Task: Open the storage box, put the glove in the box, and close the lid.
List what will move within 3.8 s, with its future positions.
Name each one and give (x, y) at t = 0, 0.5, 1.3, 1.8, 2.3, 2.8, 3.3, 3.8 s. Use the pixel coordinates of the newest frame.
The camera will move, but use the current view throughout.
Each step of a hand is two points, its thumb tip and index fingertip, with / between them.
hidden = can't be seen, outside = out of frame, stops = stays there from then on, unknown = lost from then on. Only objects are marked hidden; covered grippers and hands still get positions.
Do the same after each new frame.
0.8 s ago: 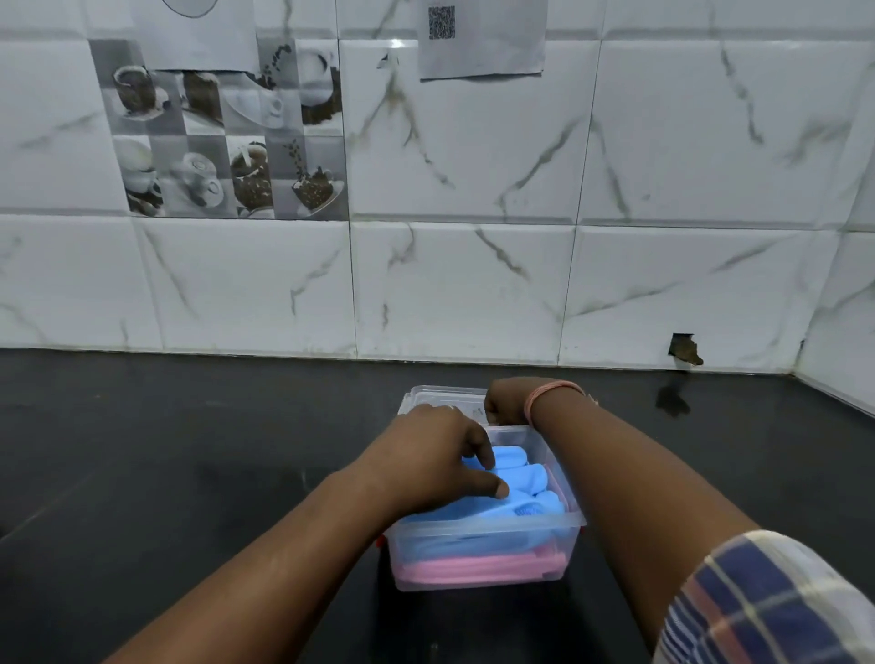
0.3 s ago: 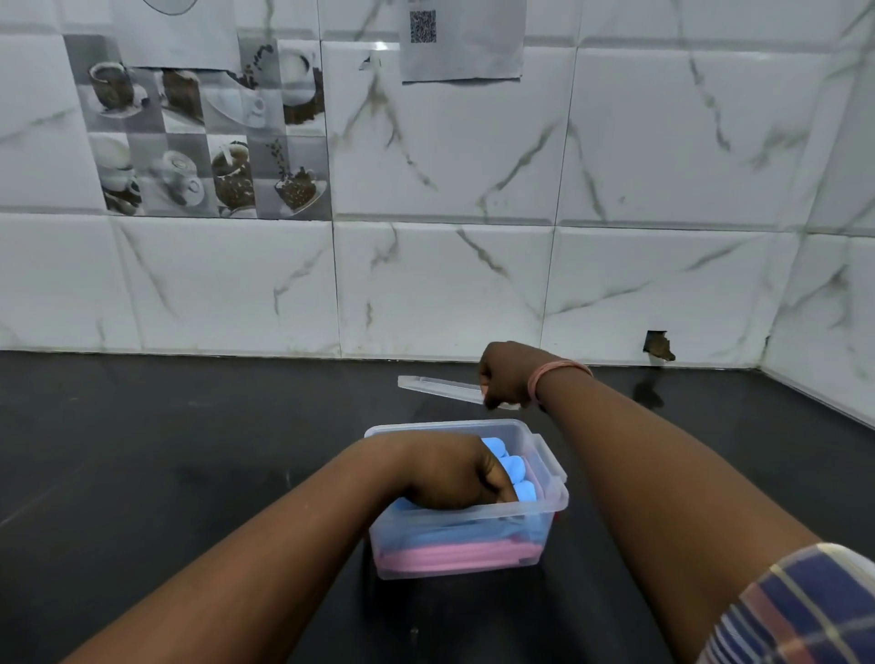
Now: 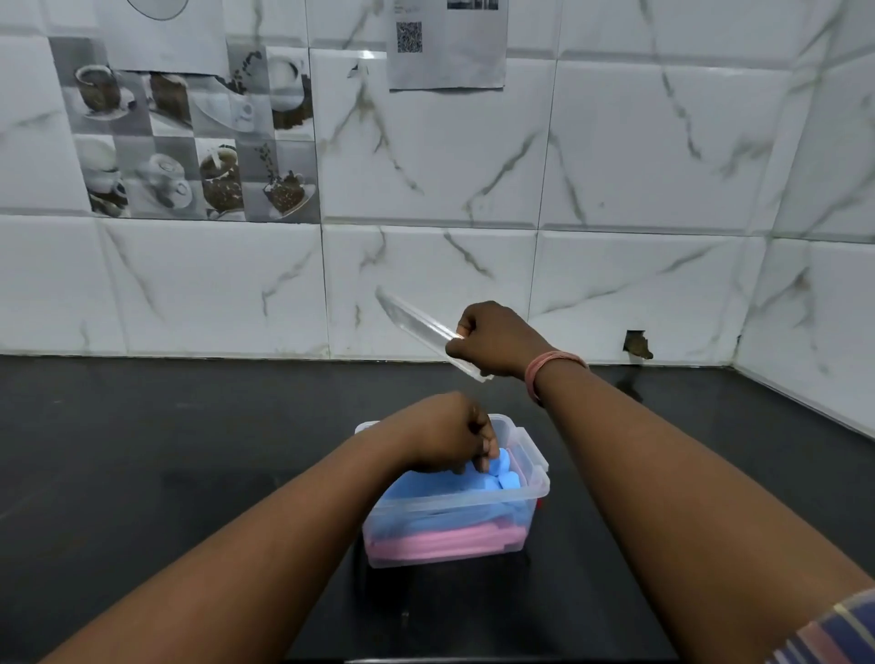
clear plastic lid: (431, 333) (429, 331) (445, 447) (446, 455) (444, 444) stops
clear storage box with red latches: (450, 507) (450, 507) (450, 507) (446, 509) (443, 490) (443, 483) stops
blue rubber glove: (448, 490) (442, 465) stops
left hand: (480, 446)/(488, 459) (374, 397)/(393, 408) (362, 442)/(347, 401) (366, 450)/(375, 428) (364, 395)/(390, 451) (376, 434)/(393, 424) (369, 426)/(361, 401) (382, 437)/(381, 457)
right hand: (455, 347)/(465, 344) (496, 309)/(488, 325) (479, 402)/(494, 408) (508, 416)/(502, 413) (508, 411)/(499, 433) (503, 437)/(542, 439) (519, 432)/(508, 444) (519, 435)/(525, 465)

